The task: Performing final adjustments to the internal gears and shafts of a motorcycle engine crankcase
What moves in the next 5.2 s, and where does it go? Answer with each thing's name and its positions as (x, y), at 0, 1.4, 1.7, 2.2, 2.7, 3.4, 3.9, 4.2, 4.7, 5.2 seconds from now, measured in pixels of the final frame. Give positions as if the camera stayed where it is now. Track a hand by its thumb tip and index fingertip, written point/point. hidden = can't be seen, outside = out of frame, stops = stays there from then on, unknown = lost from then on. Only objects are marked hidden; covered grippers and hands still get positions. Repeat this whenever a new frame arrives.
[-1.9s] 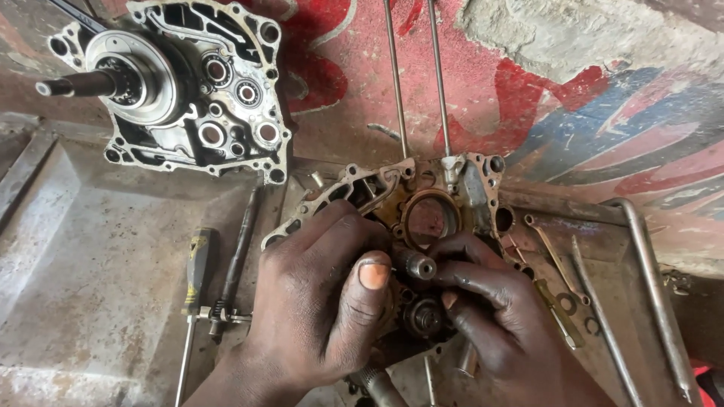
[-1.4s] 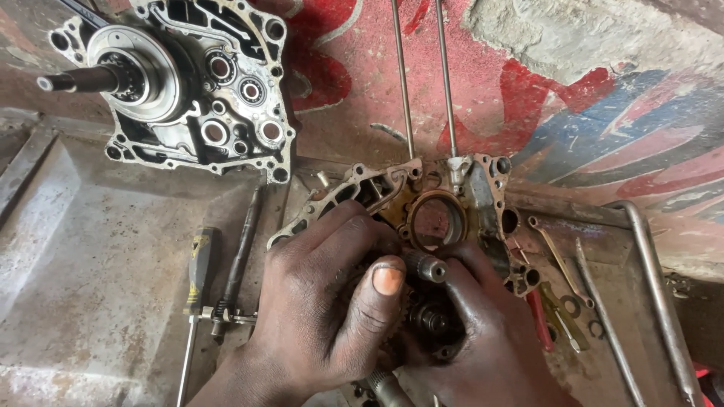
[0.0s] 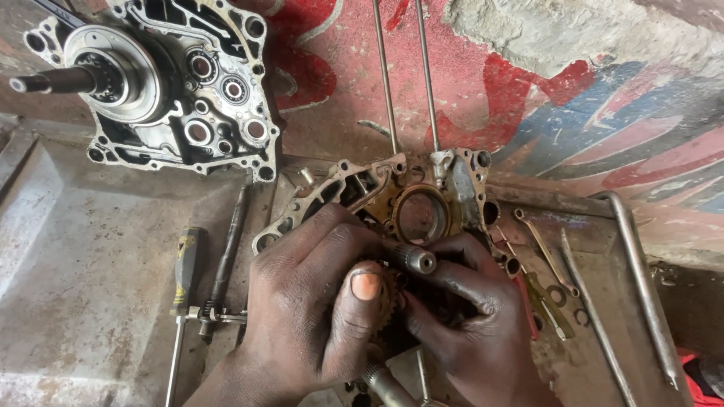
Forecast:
left hand: (371, 277)/(390, 262) (319, 259)/(333, 203) (336, 272)/(344, 272) (341, 324)/(370, 277) (336, 335)/(347, 267) (348, 331)/(347, 272) (350, 335)/(352, 264) (347, 329)/(351, 271) (353, 336)/(358, 269) (348, 337)/(354, 271)
right hand: (394, 293)/(398, 260) (400, 300)/(387, 250) (396, 307)/(390, 249) (394, 320)/(385, 246) (394, 308)/(381, 247) (398, 337)/(400, 258) (397, 330)/(420, 305) (417, 316)/(412, 284) (425, 293)/(437, 253) (427, 272)/(415, 255)

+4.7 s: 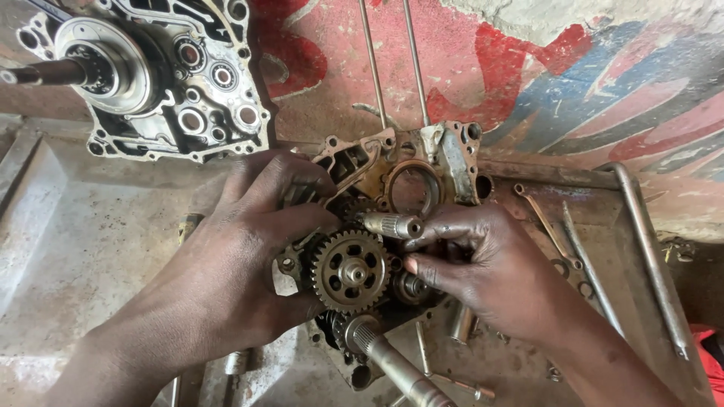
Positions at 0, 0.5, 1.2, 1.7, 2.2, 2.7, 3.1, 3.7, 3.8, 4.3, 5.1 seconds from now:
left hand: (342, 307)/(344, 240) (337, 308)/(340, 242) (330, 305)/(342, 243) (332, 304)/(339, 246) (329, 306)/(339, 242) (328, 306)/(339, 244) (330, 305)/(341, 244) (329, 305)/(338, 245) (324, 305)/(341, 241) stops
right hand: (417, 266)/(429, 226) (417, 244)/(405, 229) (391, 300)/(424, 272) (395, 305)/(416, 261) (397, 272)/(399, 251) (389, 296)/(416, 267) (400, 277)/(404, 263) (390, 302)/(409, 273) (392, 305)/(409, 265) (379, 319)/(379, 239) (403, 309)/(391, 253)

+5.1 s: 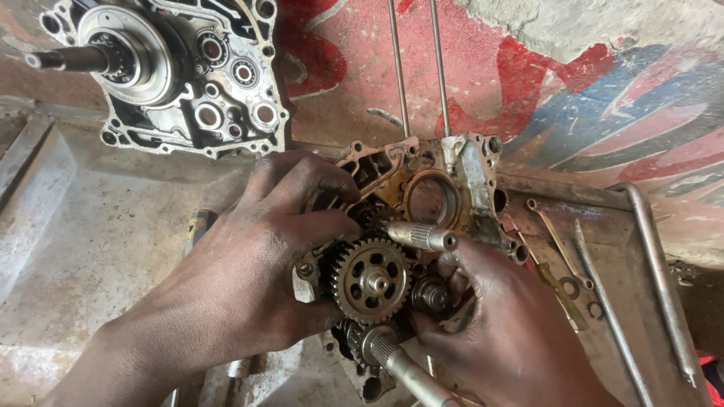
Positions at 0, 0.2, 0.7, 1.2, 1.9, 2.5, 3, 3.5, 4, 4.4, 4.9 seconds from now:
crankcase half with gears and shafts: (403, 249) (404, 247) (408, 248) (405, 247) (417, 281) (410, 279) (414, 289) (421, 293) (416, 293) (411, 287) (401, 273)
left hand: (341, 313)/(362, 247) (344, 311)/(362, 254) (354, 313)/(365, 252) (339, 309)/(351, 254) (376, 267)/(378, 224) (394, 256)/(394, 235) (353, 244)/(402, 220) (349, 261)/(400, 227) (345, 276)/(400, 228) (387, 268)/(394, 252) (374, 265)/(380, 252)
right hand: (422, 319)/(410, 261) (410, 306)/(423, 255) (422, 284)/(403, 225) (418, 287)/(397, 227) (484, 212)/(460, 202) (517, 172)/(462, 188) (366, 257)/(373, 232) (406, 258)/(361, 234) (392, 261)/(374, 233) (410, 267)/(390, 230) (404, 337)/(409, 276)

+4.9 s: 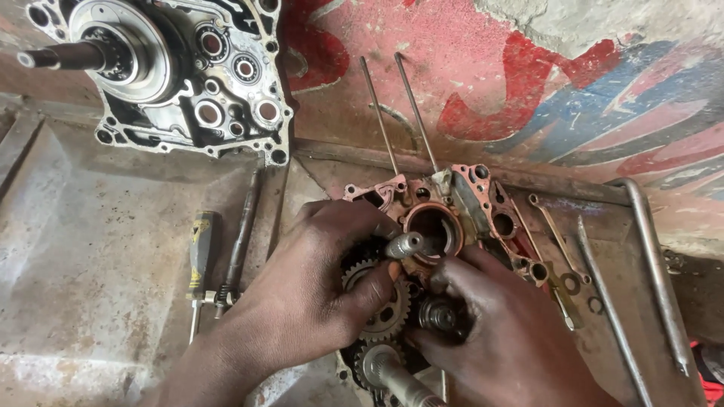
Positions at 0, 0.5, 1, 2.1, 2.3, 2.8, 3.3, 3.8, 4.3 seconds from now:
crankcase half with gears and shafts: (412, 277) (399, 270) (396, 270) (403, 272) (402, 271) (403, 272) (408, 273) (414, 276) (418, 280)
left hand: (389, 273)/(394, 259) (380, 274)/(393, 249) (380, 272)/(393, 241) (386, 272)/(403, 238) (387, 273)/(403, 242) (388, 271)/(401, 240) (393, 271)/(400, 254) (397, 270)/(409, 248) (404, 269)/(407, 254)
right hand: (413, 339)/(417, 278) (400, 333)/(387, 279) (398, 331)/(387, 278) (423, 355)/(415, 260) (417, 338)/(407, 262) (415, 334)/(404, 287) (419, 333)/(402, 274) (415, 347)/(410, 293) (415, 344)/(401, 294)

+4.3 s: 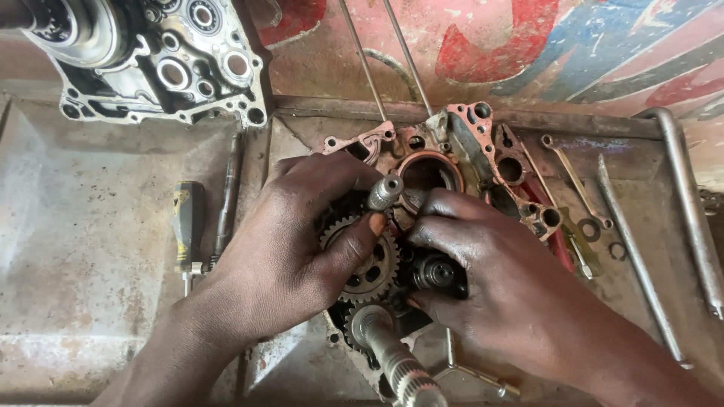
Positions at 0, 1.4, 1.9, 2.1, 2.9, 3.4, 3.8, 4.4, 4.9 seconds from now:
crankcase half with gears and shafts: (405, 234) (407, 227) (399, 224) (397, 223) (407, 224) (408, 226) (408, 230) (411, 185) (409, 164)
left hand: (382, 221)/(388, 204) (378, 221)/(388, 202) (370, 223)/(385, 188) (358, 208)/(384, 186) (348, 200)/(385, 175) (325, 134)/(303, 191) (361, 157)/(342, 175) (347, 105)/(311, 51) (333, 101)/(294, 57)
right hand: (408, 303)/(390, 251) (389, 277)/(400, 207) (407, 306)/(400, 222) (412, 301)/(394, 219) (411, 286)/(401, 227) (479, 171)/(506, 109) (470, 155)/(499, 120) (542, 85)/(613, 10) (549, 113)/(627, 1)

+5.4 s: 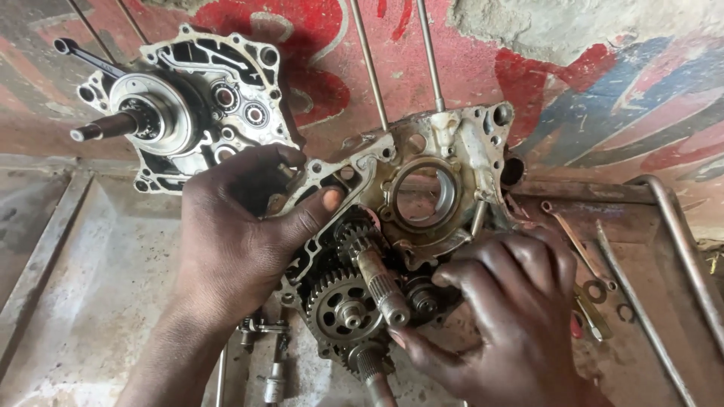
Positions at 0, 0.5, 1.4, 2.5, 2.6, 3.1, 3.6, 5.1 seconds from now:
crankcase half with gears and shafts: (391, 235) (395, 237) (396, 236) (388, 235) (388, 234) (390, 232) (388, 229) (378, 228)
left hand: (337, 193)/(303, 163) (340, 196)/(308, 167) (340, 195)/(304, 164) (329, 196)/(296, 163) (331, 197)/(295, 167) (325, 196)/(293, 167) (336, 180)/(293, 158) (324, 177)/(281, 164)
right hand: (392, 330)/(441, 280) (404, 320)/(427, 283) (381, 280)/(408, 279) (398, 307)/(444, 286) (403, 319)/(436, 283) (400, 314)/(433, 281) (408, 296)/(424, 255) (381, 292)/(382, 228)

